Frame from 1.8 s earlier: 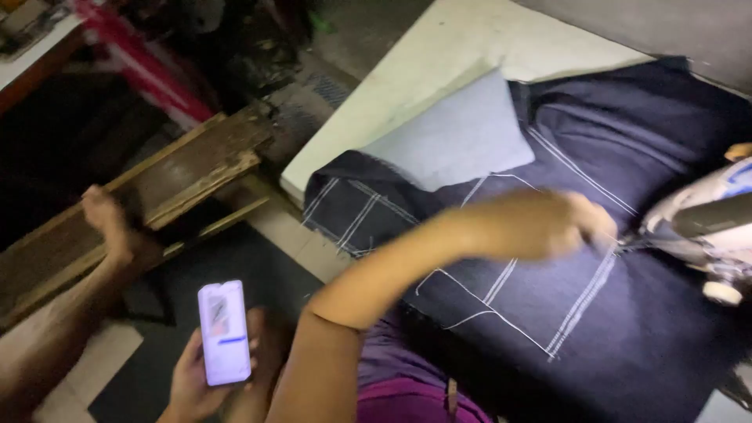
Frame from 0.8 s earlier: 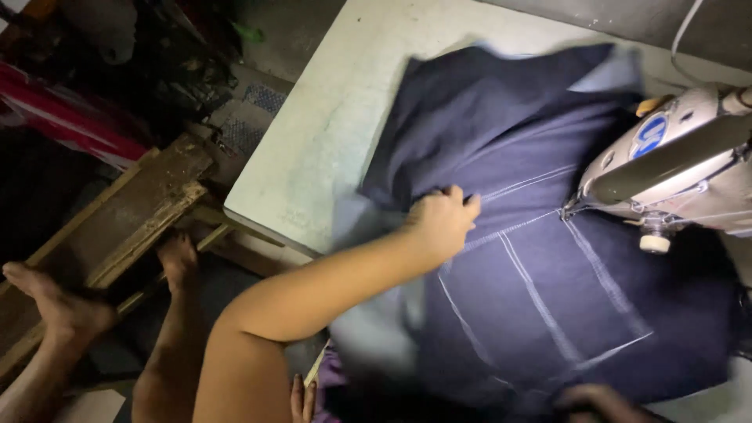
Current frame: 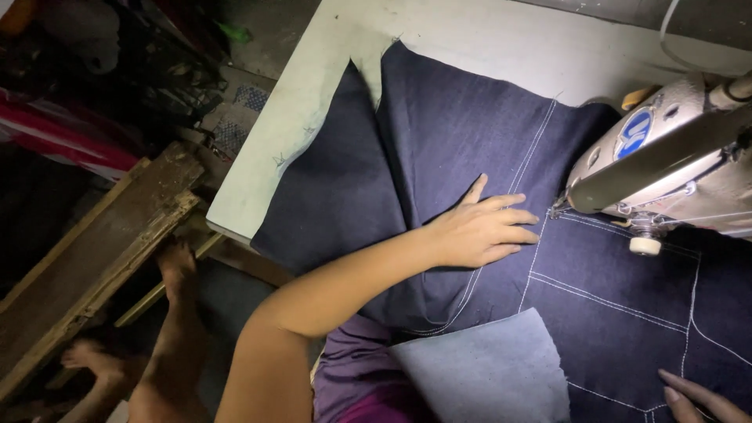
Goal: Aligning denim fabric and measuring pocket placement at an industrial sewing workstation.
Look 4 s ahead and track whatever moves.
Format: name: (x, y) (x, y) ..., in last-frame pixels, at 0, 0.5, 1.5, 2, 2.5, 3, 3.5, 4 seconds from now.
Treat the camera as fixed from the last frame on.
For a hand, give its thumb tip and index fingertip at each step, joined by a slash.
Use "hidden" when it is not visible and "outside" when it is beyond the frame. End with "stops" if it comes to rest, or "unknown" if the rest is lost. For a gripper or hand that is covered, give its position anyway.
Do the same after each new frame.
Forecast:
dark denim garment piece with white-stitched pocket: (517, 241) (516, 222) (512, 195) stops
left hand: (518, 249)/(535, 241) (512, 238)/(530, 232) (513, 250)/(537, 238) (515, 228)/(542, 217) (536, 252)/(532, 203) (530, 252)/(532, 206) stops
right hand: (668, 394)/(658, 376) (665, 365)/(683, 333) (688, 298)/(681, 281) (694, 272)/(693, 265) (701, 278)/(697, 265) (699, 280)/(696, 265) (701, 280)/(698, 268) (708, 284)/(699, 269)

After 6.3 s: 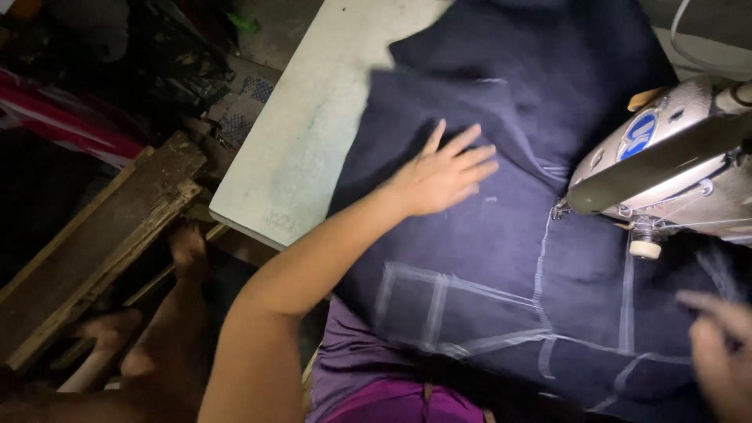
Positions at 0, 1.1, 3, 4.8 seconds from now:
dark denim garment piece with white-stitched pocket: (523, 206) (532, 186) (557, 171) (559, 151)
left hand: (476, 189)/(496, 166) (501, 255)/(534, 249) (509, 220)/(513, 177) (494, 183)/(510, 198)
right hand: (703, 322)/(679, 301) (676, 311)/(668, 287) (719, 306)/(693, 278) unknown

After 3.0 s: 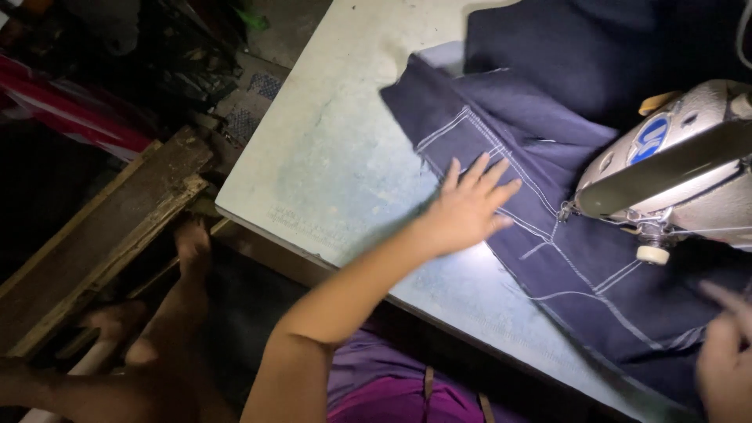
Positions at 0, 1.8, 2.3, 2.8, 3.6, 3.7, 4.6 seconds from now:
dark denim garment piece with white-stitched pocket: (564, 176) (567, 156) (569, 158) (564, 166) (602, 250) (601, 247) (595, 254)
left hand: (515, 224)/(519, 181) (501, 188)/(517, 203) (504, 190)/(514, 203) (520, 213)/(524, 201) (530, 307)/(555, 267) (534, 298)/(557, 258) (480, 376)/(492, 382)

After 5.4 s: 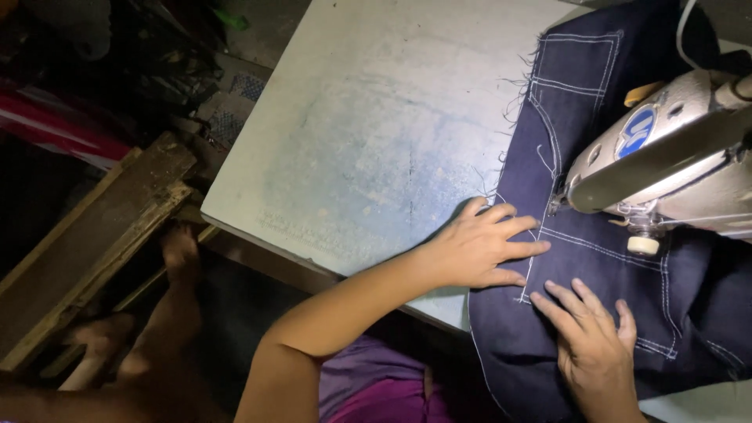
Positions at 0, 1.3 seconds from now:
dark denim garment piece with white-stitched pocket: (593, 235) (562, 174)
left hand: (524, 285)/(547, 247) (514, 250)/(533, 247)
right hand: (563, 327)/(537, 297) (573, 265)/(554, 250)

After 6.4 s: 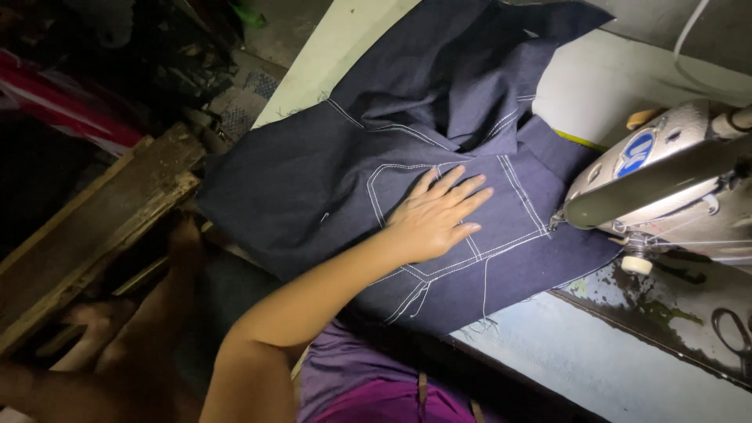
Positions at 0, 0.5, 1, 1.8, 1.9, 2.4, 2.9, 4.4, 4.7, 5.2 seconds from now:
dark denim garment piece with white-stitched pocket: (411, 170) (389, 162) (389, 176) (386, 173) (386, 173) (386, 173) (386, 173) (358, 171) (364, 175) (358, 178)
black-handled scissors: (738, 347) (738, 347) (695, 336) (558, 298) (546, 300) (565, 293) (514, 255) (564, 329) (472, 294) (458, 276)
left hand: (477, 226)/(491, 190) (441, 222)/(457, 188) (487, 259)/(488, 248) (485, 228)/(494, 214) (480, 223)/(489, 207) (493, 232)/(501, 199) (490, 229)/(502, 200) (452, 249)/(467, 233) (400, 227)/(415, 217) (410, 231)/(434, 223)

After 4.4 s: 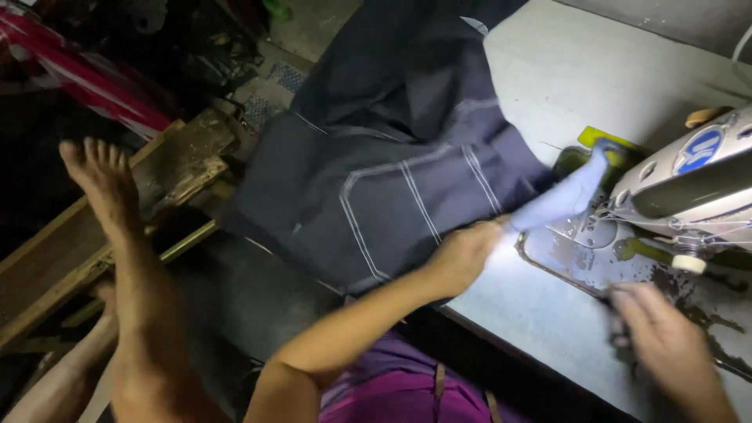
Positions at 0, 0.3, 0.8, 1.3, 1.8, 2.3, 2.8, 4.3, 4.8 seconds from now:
dark denim garment piece with white-stitched pocket: (399, 159) (403, 164) (398, 166) (400, 165) (399, 165) (399, 167) (449, 210) (455, 225) (471, 203)
black-handled scissors: (619, 317) (531, 276) (517, 257) (535, 266) (538, 279) (587, 287) (684, 348) (712, 356) (712, 356)
left hand: (497, 238)/(512, 223) (443, 214)/(454, 206) (457, 217)/(476, 212) (464, 222)/(483, 215) (459, 219)/(473, 213) (472, 241)/(492, 247) (474, 230)/(481, 243) (397, 176)/(398, 147) (433, 137)/(442, 126)
right hand: (622, 300)/(603, 297) (523, 267)/(529, 285) (508, 247)/(519, 269) (528, 264)/(536, 279) (524, 277)/(530, 293) (590, 273)/(587, 281) (683, 331)/(702, 326) (597, 297)/(594, 266) (609, 327)/(620, 307)

